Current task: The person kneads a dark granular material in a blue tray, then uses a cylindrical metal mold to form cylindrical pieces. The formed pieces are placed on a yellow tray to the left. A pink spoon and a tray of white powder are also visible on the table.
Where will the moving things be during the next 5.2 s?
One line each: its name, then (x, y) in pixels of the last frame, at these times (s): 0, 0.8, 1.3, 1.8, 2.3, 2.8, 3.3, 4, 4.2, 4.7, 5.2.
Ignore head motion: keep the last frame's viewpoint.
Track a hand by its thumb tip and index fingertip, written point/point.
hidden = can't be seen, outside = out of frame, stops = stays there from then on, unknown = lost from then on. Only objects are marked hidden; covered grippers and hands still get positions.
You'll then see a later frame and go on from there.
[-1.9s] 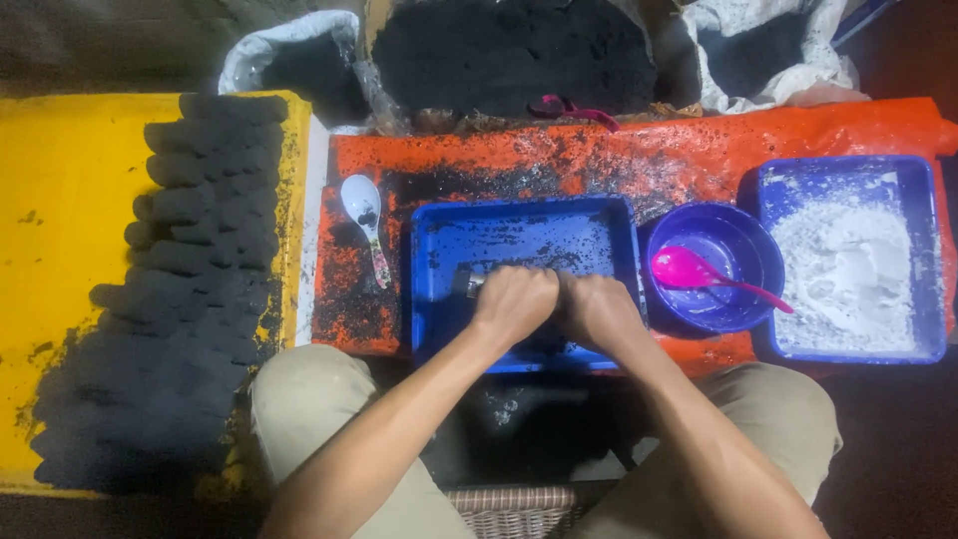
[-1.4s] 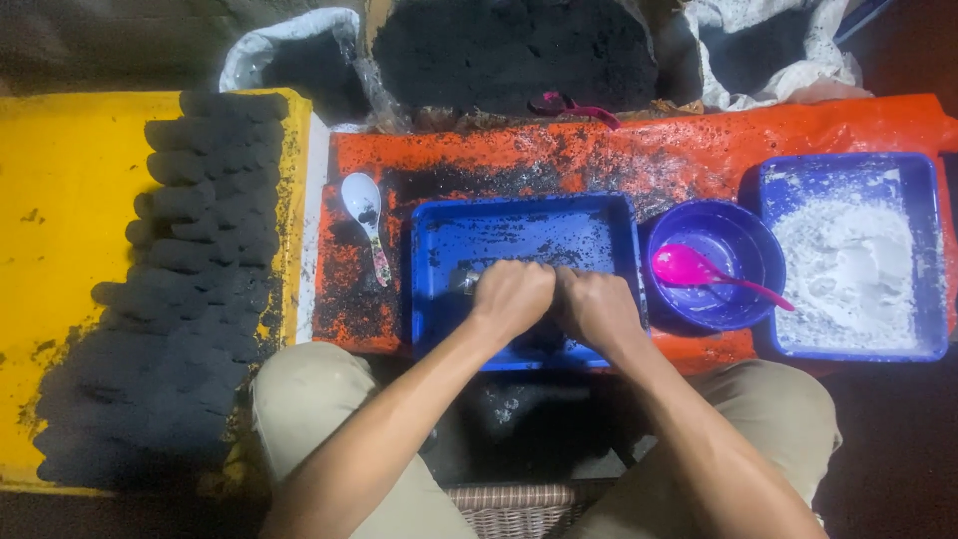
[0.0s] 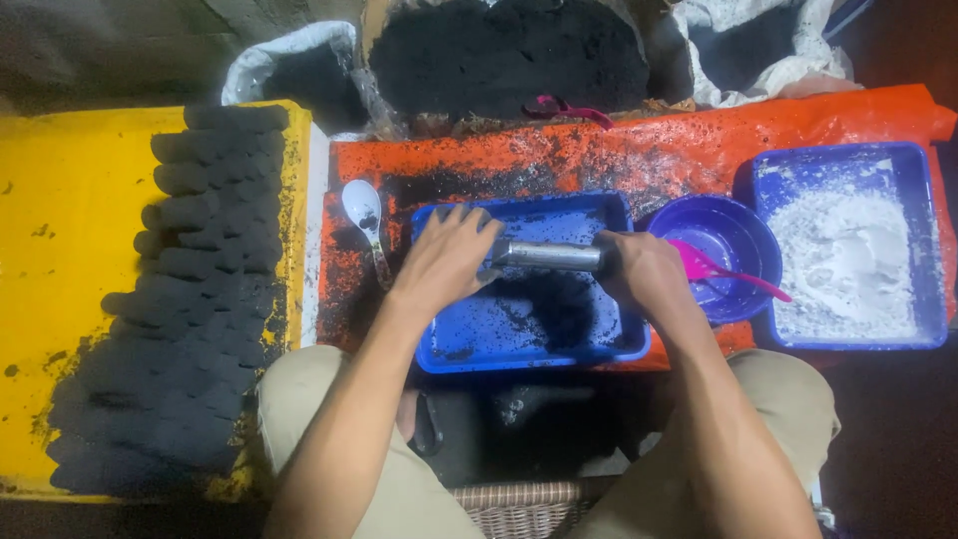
right hand: (611, 273)/(596, 259) (612, 273)/(602, 264) (611, 277)/(597, 262) (590, 283)/(578, 258) (592, 283)/(579, 255) (592, 280)/(580, 247) (589, 279)/(583, 248) (591, 282)/(584, 256) (591, 280)/(582, 255) (596, 282)/(586, 253) (597, 283)/(581, 259)

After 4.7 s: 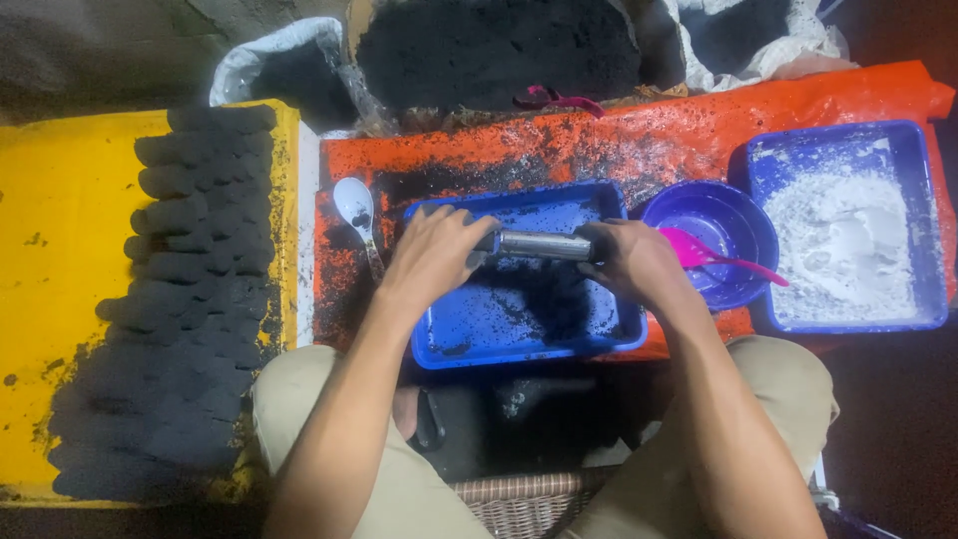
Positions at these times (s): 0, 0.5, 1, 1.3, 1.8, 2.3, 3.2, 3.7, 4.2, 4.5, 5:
metal tube mold: (543, 246) (539, 248) (540, 252) (548, 249) (547, 268) (535, 290) (528, 302) (527, 298) (528, 298) (526, 296) (516, 288)
black plunger rod: (600, 247) (595, 249) (596, 252) (601, 251) (597, 265) (586, 286) (573, 296) (571, 293) stops
dark cylindrical briquette: hidden hidden (486, 249) (475, 241) (386, 196) outside (115, 226) (115, 220) (137, 224) stops
left hand: (468, 268)/(493, 227) (469, 270)/(496, 226) (480, 262)/(492, 225) (466, 251)/(476, 216) (400, 211)/(385, 189) outside (81, 256)/(87, 220) (114, 226)/(95, 222) (63, 232)/(46, 212) (22, 157)/outside (471, 278)/(470, 267)
right hand: (590, 273)/(579, 244) (590, 274)/(574, 250) (587, 277)/(576, 250) (595, 276)/(583, 249) (606, 272)/(597, 274) (593, 297)/(589, 295) (569, 318)/(575, 307) (580, 303)/(574, 307) (580, 297)/(579, 304) (579, 298)/(571, 306) (555, 310)/(561, 290)

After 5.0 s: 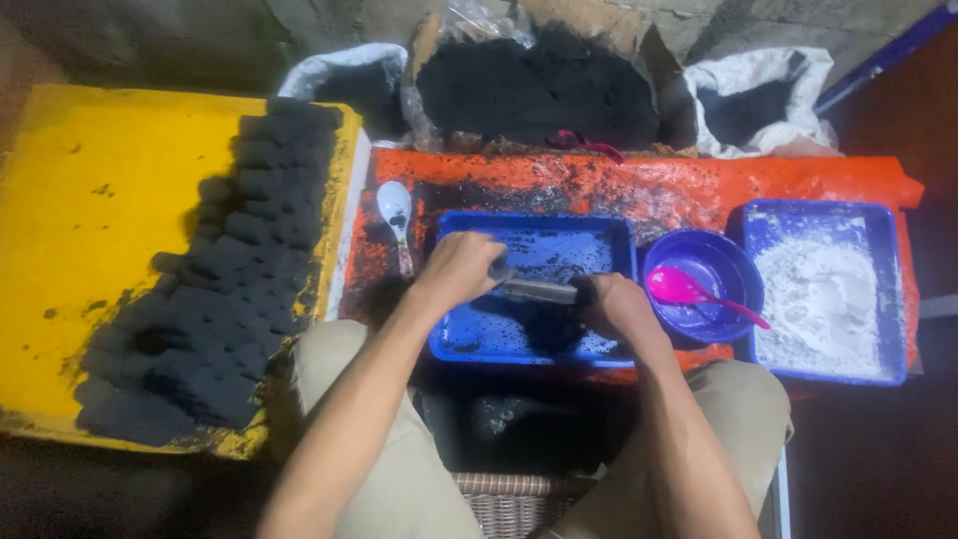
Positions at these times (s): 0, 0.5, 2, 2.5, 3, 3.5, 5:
metal tube mold: (539, 289) (511, 273) (474, 201) (483, 195) (486, 198) (485, 198) (518, 218)
black plunger rod: (587, 295) (583, 267) (601, 250) (527, 258) (546, 245) (577, 229) (565, 242)
left hand: (502, 274)/(502, 265) (485, 290)/(498, 272) (476, 226)/(465, 195) (486, 220)/(471, 197) (483, 219)/(471, 193) (489, 220)/(473, 196) (517, 239)/(509, 212)
right hand: (570, 312)/(576, 297) (591, 301)/(590, 277) (622, 276)/(623, 265) (543, 317)/(548, 286) (563, 299)/(567, 274) (595, 271)/(599, 258) (593, 276)/(598, 261)

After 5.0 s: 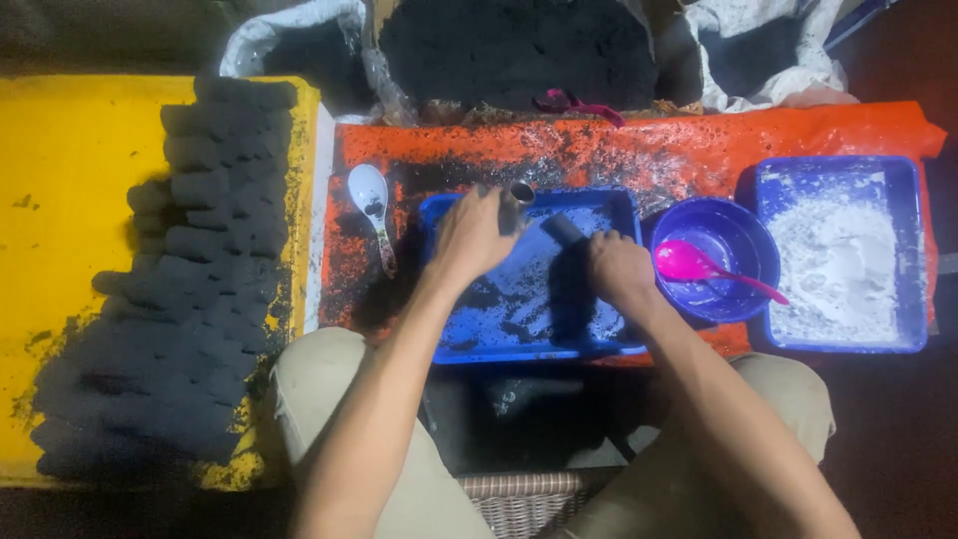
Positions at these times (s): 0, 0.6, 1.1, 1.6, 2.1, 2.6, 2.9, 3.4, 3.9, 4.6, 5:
metal tube mold: (513, 207) (557, 251) (570, 249) (574, 253) (566, 245) stops
black plunger rod: (570, 235) (583, 230) (598, 251) stops
left hand: (514, 233)/(503, 201) (533, 278)/(539, 243) (532, 306)/(477, 256) (523, 323)/(522, 277) (450, 278)/(427, 233) (442, 294)/(435, 262) (443, 292)/(436, 259) (448, 288)/(441, 254) (440, 281)/(432, 246) (432, 271)/(430, 243) (435, 280)/(417, 225)
right hand: (598, 261)/(602, 244) (542, 260)/(555, 233) (560, 263)/(575, 229) (565, 267)/(580, 235) (599, 315)/(597, 318) (548, 330)/(554, 315) (492, 352)/(491, 340) (493, 341)/(485, 312) (466, 356)/(470, 264) (442, 258)/(433, 228) (472, 313)/(472, 241)

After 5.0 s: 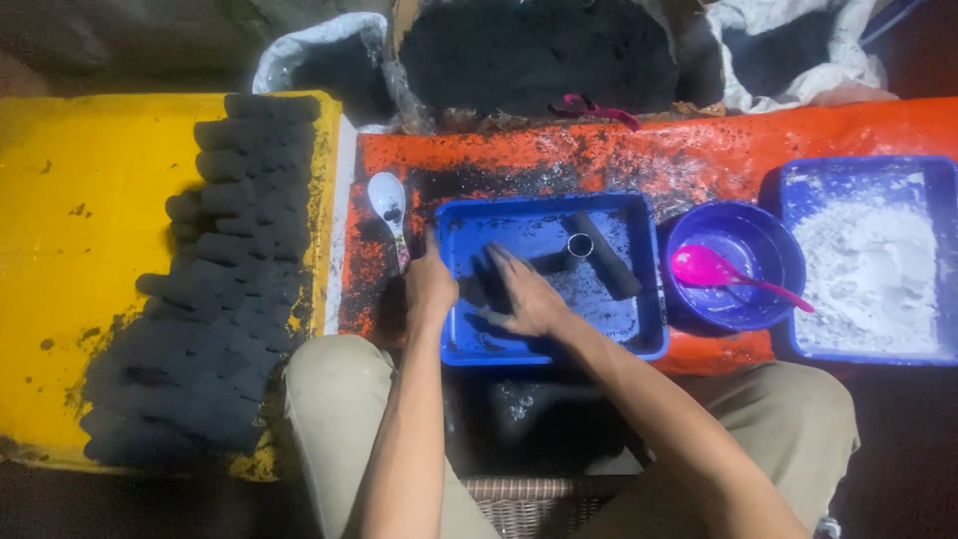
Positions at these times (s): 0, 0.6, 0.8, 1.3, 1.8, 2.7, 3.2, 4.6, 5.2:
left hand: (445, 286)/(429, 233) (449, 287)/(431, 240) (448, 288)/(430, 241) (440, 283)/(428, 245) (445, 281)/(433, 248) (448, 281)/(431, 244) (496, 271)/(495, 269) (540, 249)/(537, 242) (558, 286)/(556, 255)
right hand: (483, 318)/(483, 248) (487, 321)/(508, 258) (483, 326)/(510, 266) (464, 326)/(467, 255) (450, 280)/(446, 233) (477, 291)/(477, 256) (559, 294)/(561, 294) (563, 301)/(573, 275) (565, 294)/(579, 280)

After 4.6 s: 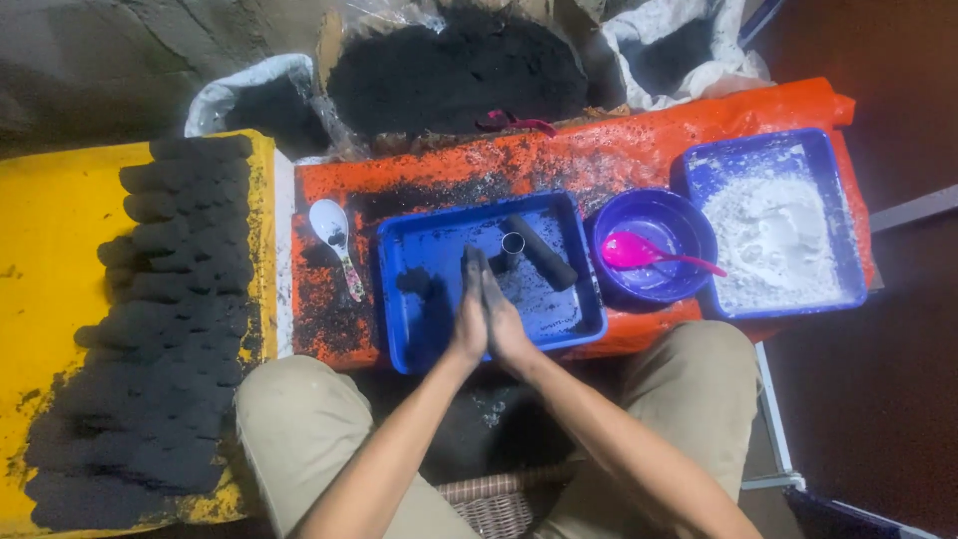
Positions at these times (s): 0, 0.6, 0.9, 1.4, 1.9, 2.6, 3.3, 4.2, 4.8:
pink plastic spoon: (650, 255) (650, 255) (650, 255) (650, 255) (650, 255) (650, 255) (644, 256) (877, 263) (805, 256)
left hand: (463, 244)/(466, 241) (489, 278)/(487, 252) (490, 282)/(496, 264) (509, 288)/(513, 262) (489, 277)/(473, 276) (469, 256)/(465, 261) (467, 295)/(476, 272) (482, 282)/(471, 288) (483, 280)/(470, 288)
right hand: (502, 294)/(507, 268) (502, 286)/(512, 272) (492, 289)/(497, 283) (505, 267)/(490, 273) (483, 263)/(489, 273) (579, 238)/(579, 234) (687, 268)/(688, 269) (942, 303)/(933, 301) (839, 289)/(843, 294)

